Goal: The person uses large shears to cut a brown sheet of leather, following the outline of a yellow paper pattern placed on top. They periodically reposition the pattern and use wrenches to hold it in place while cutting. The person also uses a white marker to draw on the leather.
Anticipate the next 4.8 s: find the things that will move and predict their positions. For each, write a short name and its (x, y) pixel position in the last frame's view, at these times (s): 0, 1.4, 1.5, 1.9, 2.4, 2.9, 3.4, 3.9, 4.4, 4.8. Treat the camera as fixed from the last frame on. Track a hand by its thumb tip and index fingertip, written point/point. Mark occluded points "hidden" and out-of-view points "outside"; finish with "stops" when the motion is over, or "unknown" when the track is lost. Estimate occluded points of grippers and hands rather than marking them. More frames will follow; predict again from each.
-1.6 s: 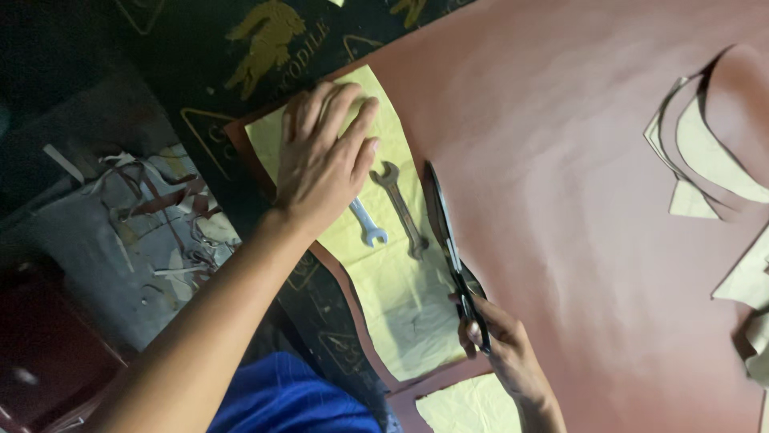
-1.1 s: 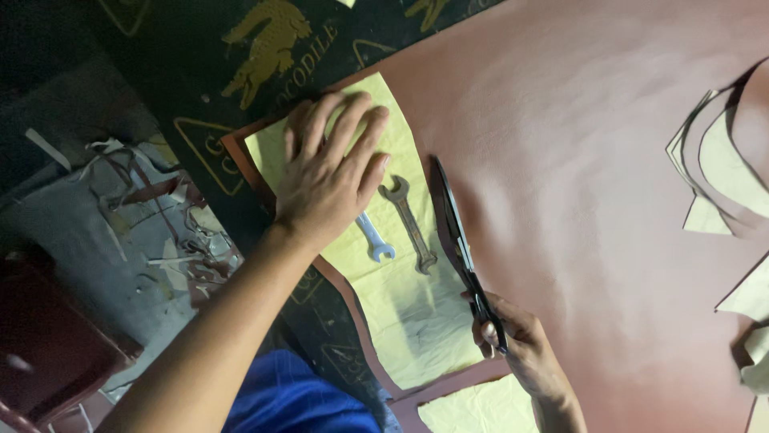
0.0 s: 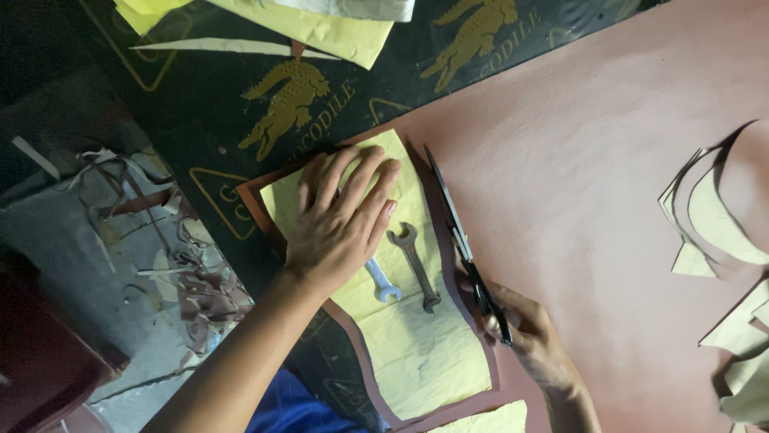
large black shears: (469, 259) (558, 401) (555, 417) outside outside outside outside stops
silver ratchet wrench: (376, 274) (413, 249) (429, 236) (469, 285) outside outside stops
short yellow paper pattern with writing: (493, 422) (493, 422) (493, 422) (493, 422) (493, 422) (493, 422) (503, 419) (513, 432) outside outside
left hand: (393, 205)/(391, 163) (404, 238)/(413, 219) (414, 224)/(418, 212) (436, 275)/(439, 259) outside outside (499, 395)/(505, 374) (502, 411)/(524, 379) (506, 410)/(536, 395) outside/(532, 428)
right hand: (482, 320)/(466, 276) (550, 432)/(523, 392) outside/(523, 421) outside outside outside outside outside outside outside

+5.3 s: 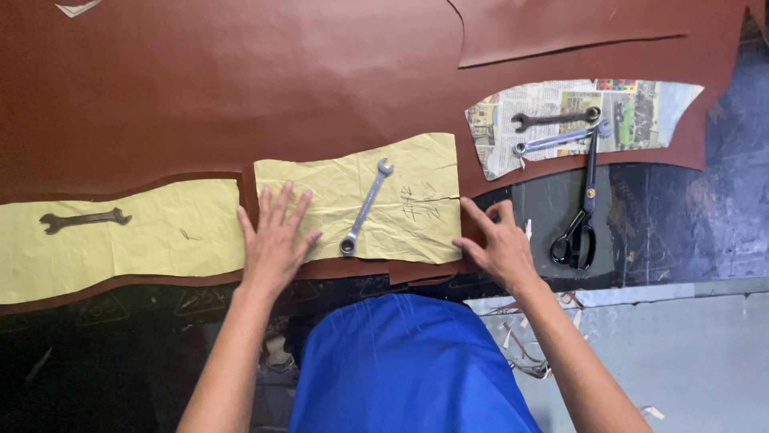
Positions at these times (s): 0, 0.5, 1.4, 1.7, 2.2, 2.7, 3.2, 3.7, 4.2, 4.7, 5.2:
dark open-ended wrench: (85, 219) (85, 219) (85, 219) (85, 219) (85, 219) (98, 232) (134, 109) (11, 139) stops
long yellow paper pattern: (120, 241) (120, 241) (120, 241) (154, 238) (129, 259) (127, 248) (127, 248) (82, 253) outside outside outside
long brown leather piece: (126, 280) (126, 280) (126, 280) (170, 279) (155, 293) (153, 258) stops
small white marker: (529, 230) (529, 230) (529, 230) (529, 230) (529, 230) (529, 230) (529, 230) (502, 225) (298, 245) (130, 281) (151, 271)
left hand: (323, 233)/(310, 187) (286, 253)/(266, 189) (96, 260)/(64, 242) (96, 272)/(44, 245) (91, 272)/(63, 246) (76, 247)/(110, 226) (134, 122)/(142, 104) (89, 260)/(46, 255) (38, 257)/(39, 253) (210, 290)/(165, 243) (212, 292)/(164, 247)
right hand: (452, 246)/(461, 198) (448, 247)/(452, 195) (394, 231)/(394, 211) (288, 251)/(282, 231) (251, 236)/(248, 216) (287, 264)/(288, 245) (407, 253)/(412, 252) (512, 222)/(525, 226) (339, 246)/(330, 224) (198, 266)/(190, 265) (206, 260)/(187, 262)

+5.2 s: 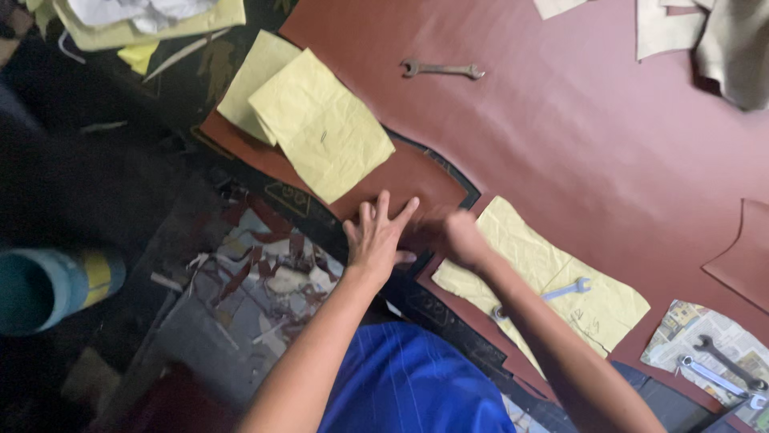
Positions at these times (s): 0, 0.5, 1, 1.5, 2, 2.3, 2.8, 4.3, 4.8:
long yellow paper pattern: (308, 118) (308, 118) (297, 117) (273, 63) outside outside outside hidden hidden
long brown leather piece: (373, 183) (373, 183) (373, 183) (373, 183) (373, 183) (373, 183) (294, 182) (607, 52) (607, 52)
small white marker: (444, 236) (466, 243) hidden hidden hidden hidden hidden outside hidden
left hand: (408, 259)/(415, 202) (417, 245)/(405, 187) (299, 109)/(289, 100) (235, 45)/(219, 26) outside outside (315, 196)/(298, 148) (375, 309)/(391, 285) (476, 325)/(491, 285)
right hand: (429, 237)/(416, 225) (462, 255)/(456, 236) (492, 263)/(477, 280) (455, 233)/(445, 225) (414, 253)/(412, 248) (404, 314)/(411, 285) (391, 358)/(395, 329) (626, 420)/(642, 407) outside

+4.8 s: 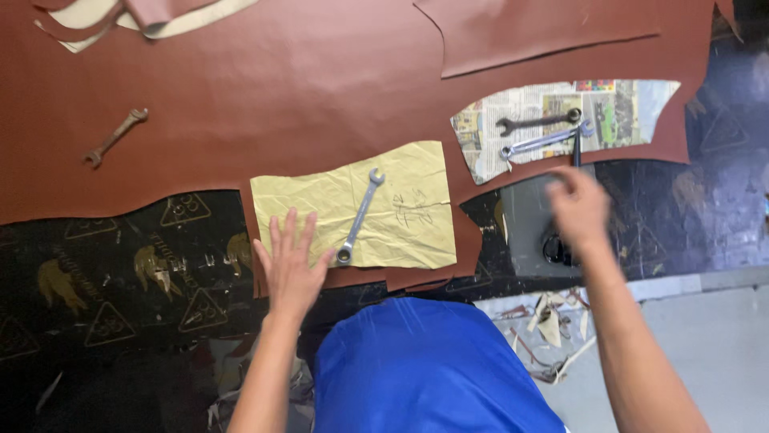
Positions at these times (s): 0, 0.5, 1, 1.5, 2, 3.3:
silver ratchet wrench: (361, 216) (361, 216) (361, 216) (361, 216) (368, 210) (441, 223)
left hand: (330, 251)/(311, 216) (333, 252)/(316, 219) (328, 252)/(302, 216) (310, 265)/(281, 209) (308, 269)/(278, 211) (291, 264)/(269, 215)
right hand: (553, 187)/(553, 170) (445, 254)/(439, 206) (452, 258)/(444, 203) (453, 247)/(450, 195) (357, 243)/(357, 222) (537, 156)/(530, 133)

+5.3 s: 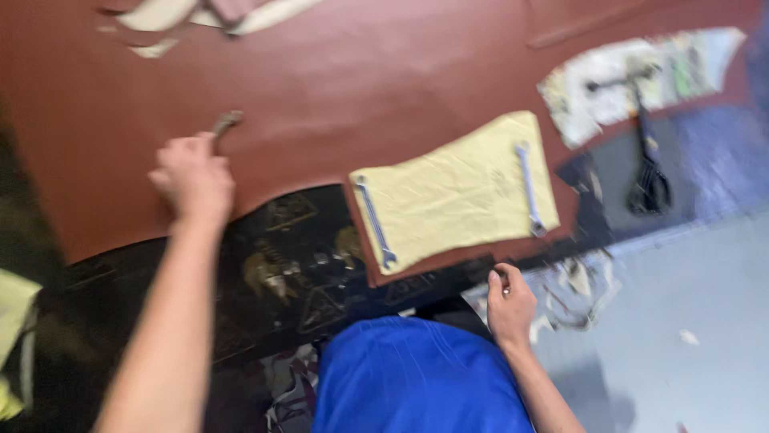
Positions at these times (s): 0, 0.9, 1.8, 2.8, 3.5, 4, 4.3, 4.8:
large black shears: (648, 156) (648, 156) (648, 156) (648, 156) (648, 156) (648, 156) (646, 164) (641, 178)
dark open-ended wrench: (216, 132) (507, 177) (503, 151) stops
small white marker: (505, 289) (638, 289) (694, 151) (699, 160) stops
left hand: (215, 152)/(206, 145) (495, 189)/(502, 173) (506, 276)/(507, 257) (534, 254)/(536, 234) (556, 216)/(548, 179) (540, 243)/(534, 222) (540, 269)/(538, 257) (530, 245)/(530, 229)
right hand: (492, 275)/(497, 268) (613, 279)/(613, 271) (682, 161)/(684, 144) (644, 194)/(665, 163) (589, 247)/(569, 231) (645, 206)/(648, 183) (639, 208)/(659, 181) (648, 213)/(648, 205)

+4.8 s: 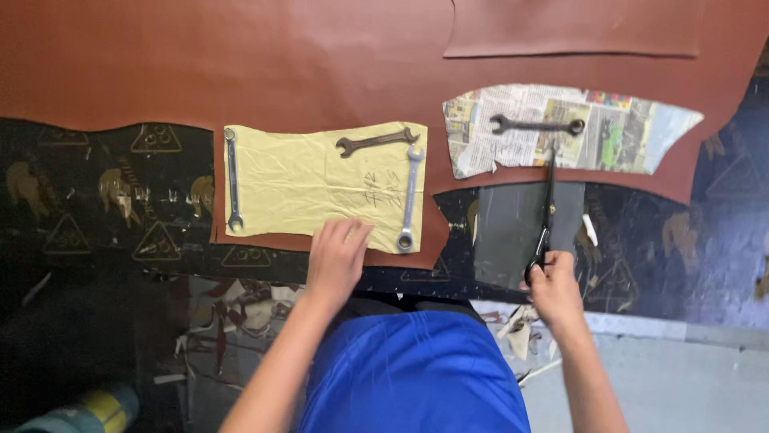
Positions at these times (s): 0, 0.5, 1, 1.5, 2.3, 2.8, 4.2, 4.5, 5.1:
large black shears: (546, 226) (447, 349) (414, 324) (416, 317) (421, 303) (424, 286) (423, 251) (422, 242) (419, 224)
left hand: (366, 243)/(369, 226) (380, 236)/(396, 194) (377, 238)/(394, 195) stops
right hand: (531, 264)/(540, 257) (455, 399)/(451, 376) (413, 369)/(412, 349) (415, 363)/(416, 345) (417, 349)/(419, 331) (423, 336)/(424, 319) (422, 304)/(423, 288) (422, 295)/(422, 279) (422, 282)/(419, 268)

